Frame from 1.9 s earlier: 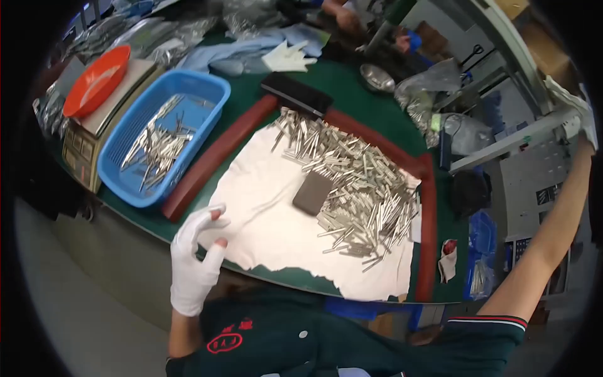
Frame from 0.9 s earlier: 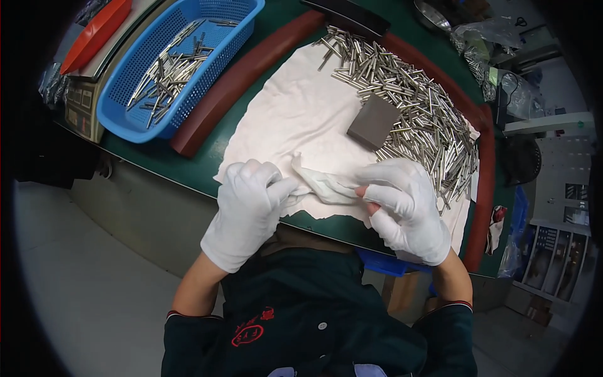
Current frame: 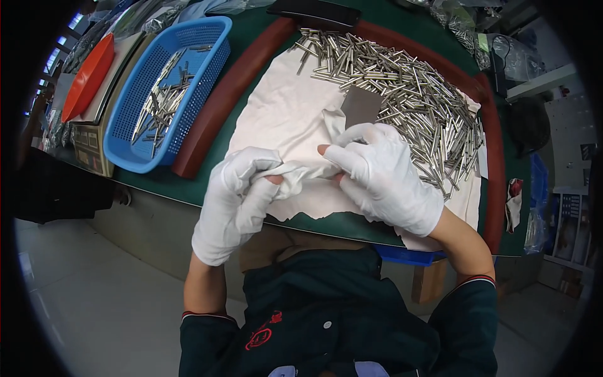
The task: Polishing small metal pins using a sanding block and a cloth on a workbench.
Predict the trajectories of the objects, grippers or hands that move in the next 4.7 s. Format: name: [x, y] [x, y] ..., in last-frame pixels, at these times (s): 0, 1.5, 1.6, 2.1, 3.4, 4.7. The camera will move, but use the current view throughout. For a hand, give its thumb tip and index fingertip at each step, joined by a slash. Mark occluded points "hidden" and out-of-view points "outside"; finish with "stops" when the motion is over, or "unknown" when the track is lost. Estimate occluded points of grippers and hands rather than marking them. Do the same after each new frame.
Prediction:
white wiping cloth: [309, 172] [332, 184] stops
dark gray sanding block: [361, 107] [407, 85] [408, 86] [403, 86] [363, 109] [344, 113]
small metal pin: [326, 78] [327, 85] [326, 86] [323, 88] [340, 98] [319, 104]
left hand: [272, 178]/[274, 168] [302, 83]/[306, 80] [301, 84]/[305, 81] [293, 89]/[294, 87] [329, 123]/[338, 73] [321, 131]/[313, 82]
right hand: [343, 181]/[329, 153] [393, 115]/[438, 72] [393, 116]/[440, 73] [390, 116]/[436, 71] [363, 142]/[378, 92] [342, 132]/[358, 99]

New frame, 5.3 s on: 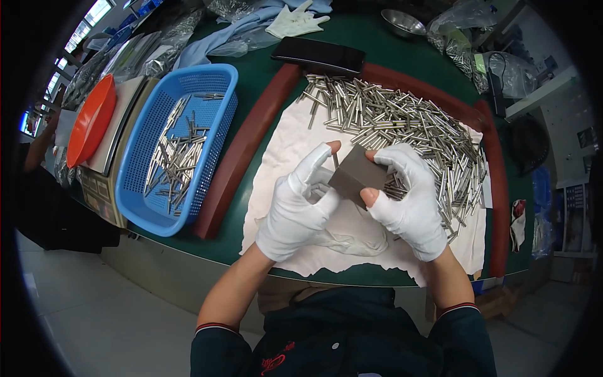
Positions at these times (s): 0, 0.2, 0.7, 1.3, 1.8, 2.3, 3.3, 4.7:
dark gray sanding block: [359, 176] [360, 174] [360, 174] [369, 162] [365, 165] [369, 161] [380, 158] [363, 173]
small metal pin: [336, 163] [337, 163] [339, 163] [335, 168] [335, 166] [334, 168] [337, 164] [338, 190]
left hand: [336, 193]/[329, 141] [336, 189]/[335, 142] [335, 192]/[333, 142] [338, 192]/[327, 142] [340, 191]/[328, 141] [338, 192]/[326, 139] [322, 182]/[327, 156] [326, 170]/[329, 176]
right hand: [359, 195]/[374, 158] [360, 197]/[372, 159] [360, 197]/[375, 158] [367, 182]/[385, 151] [359, 183]/[379, 154] [364, 186]/[385, 153] [376, 182]/[396, 141] [364, 198]/[373, 157]

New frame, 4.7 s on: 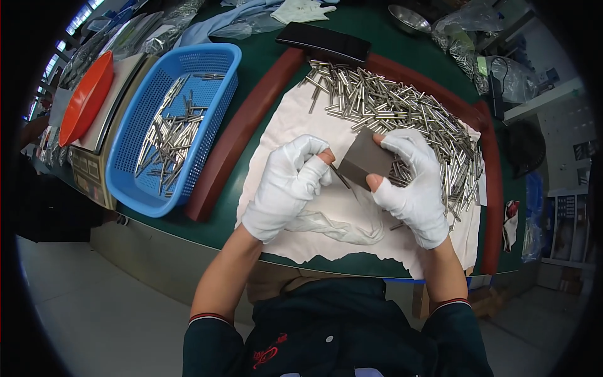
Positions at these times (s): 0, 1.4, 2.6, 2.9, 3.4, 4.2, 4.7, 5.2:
white wiping cloth: [343, 231] [343, 231] [343, 231] [343, 231] [343, 231] [354, 178] [354, 208] [368, 206]
dark gray sanding block: [366, 159] [375, 162] [371, 169] [372, 175] [378, 141] [387, 150] stops
small metal pin: [339, 175] [342, 185] [346, 188] [349, 196] [343, 155] [341, 162] [349, 182] [343, 155]
left hand: [328, 154]/[330, 160] [335, 163]/[335, 168] [337, 162]/[337, 166] [335, 161]/[336, 165] [324, 142]/[324, 144] [324, 157]/[328, 157] [337, 184]/[339, 181] [313, 159]/[314, 150]
right hand: [365, 184]/[376, 143] [369, 186]/[382, 148] [368, 187]/[377, 151] [372, 196]/[374, 153] [372, 164]/[388, 127] [373, 182]/[382, 174] [355, 184]/[356, 195] [374, 190]/[370, 203]

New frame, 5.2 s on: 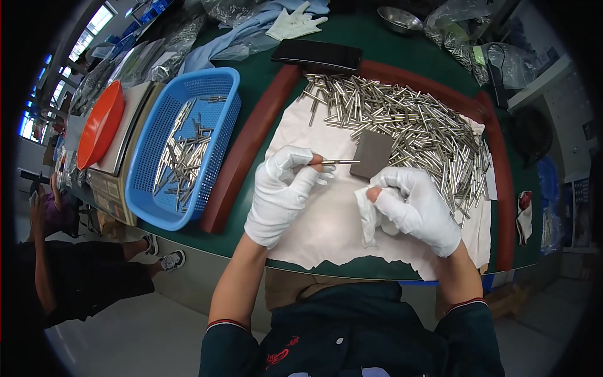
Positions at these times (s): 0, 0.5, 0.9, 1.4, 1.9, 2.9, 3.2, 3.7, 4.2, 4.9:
white wiping cloth: [367, 209] [346, 232] stops
dark gray sanding block: [371, 155] [371, 155] [371, 155] [366, 157] [382, 139] [386, 136] [389, 134] [392, 134] [392, 136] [353, 165]
small metal pin: [340, 162] [340, 162] [251, 133] [172, 149] hidden hidden hidden hidden hidden hidden
small metal pin: hidden hidden hidden hidden hidden [335, 150] [336, 153] [334, 154] [336, 150] [341, 163]
left hand: [312, 169]/[312, 160] [316, 168]/[315, 160] [230, 153]/[226, 149] [170, 153]/[162, 143] [309, 126]/[300, 121] [311, 149]/[310, 142] [313, 149]/[316, 137] [311, 148]/[315, 137] [315, 143]/[316, 135] [332, 153]/[335, 157]
right hand: [372, 193]/[369, 206] [352, 233]/[349, 228] [373, 186]/[379, 176] [367, 182]/[373, 135] [379, 169]/[400, 118] [381, 168]/[408, 114] [382, 167]/[411, 113] [384, 166]/[414, 112] [384, 167]/[414, 113] [363, 194]/[367, 144]

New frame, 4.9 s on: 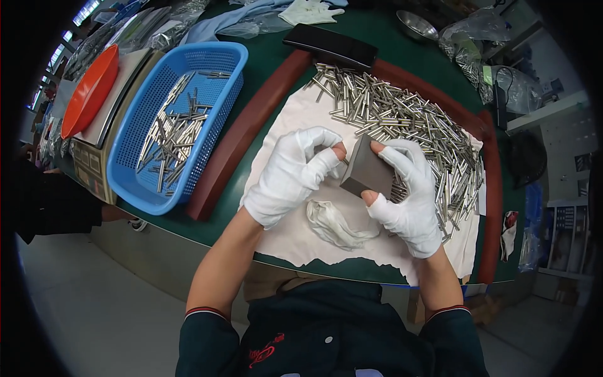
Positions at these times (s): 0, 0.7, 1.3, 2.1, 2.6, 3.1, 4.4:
dark gray sanding block: [367, 169] [377, 166] [378, 160] [380, 163] [372, 175] [373, 172] [379, 163]
small metal pin: [346, 162] [350, 173] [352, 176] [352, 182] [348, 176] [347, 175] [354, 182]
left hand: [339, 151]/[340, 155] [343, 158]/[344, 161] stops
right hand: [364, 196]/[374, 147] [368, 191]/[383, 147] [365, 187]/[382, 148] [374, 178]/[384, 147] [368, 192]/[373, 155] [366, 196]/[376, 155] [372, 181]/[381, 148]

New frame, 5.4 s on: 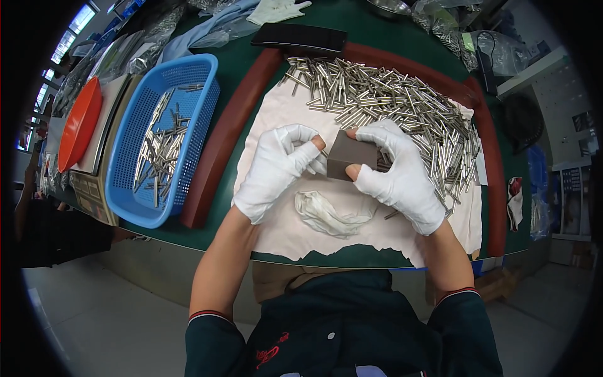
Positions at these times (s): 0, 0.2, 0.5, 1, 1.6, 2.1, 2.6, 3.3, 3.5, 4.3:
dark gray sanding block: [351, 156] [357, 154] [356, 157] [377, 136] [373, 136] [359, 146] [361, 145] [360, 144] [359, 143] [365, 135]
small metal pin: [325, 155] [338, 170] [330, 165] [339, 160] [319, 126] [336, 139] [332, 135] [333, 142] stops
left hand: [321, 141]/[321, 146] [326, 149]/[327, 151] [328, 152]/[328, 152] [320, 140]/[321, 141] [316, 145]/[314, 118] [330, 160]/[336, 110] [337, 164]/[328, 110] [332, 167]/[335, 120] [330, 168]/[332, 120] [340, 167]/[323, 116]
right hand: [348, 170]/[355, 136] [351, 170]/[358, 135] [352, 180]/[356, 139] [368, 152]/[381, 118] [365, 154]/[376, 118] [351, 168]/[360, 125] [353, 161]/[359, 123] [350, 167]/[365, 123] [347, 172]/[362, 125] [348, 159]/[366, 124]

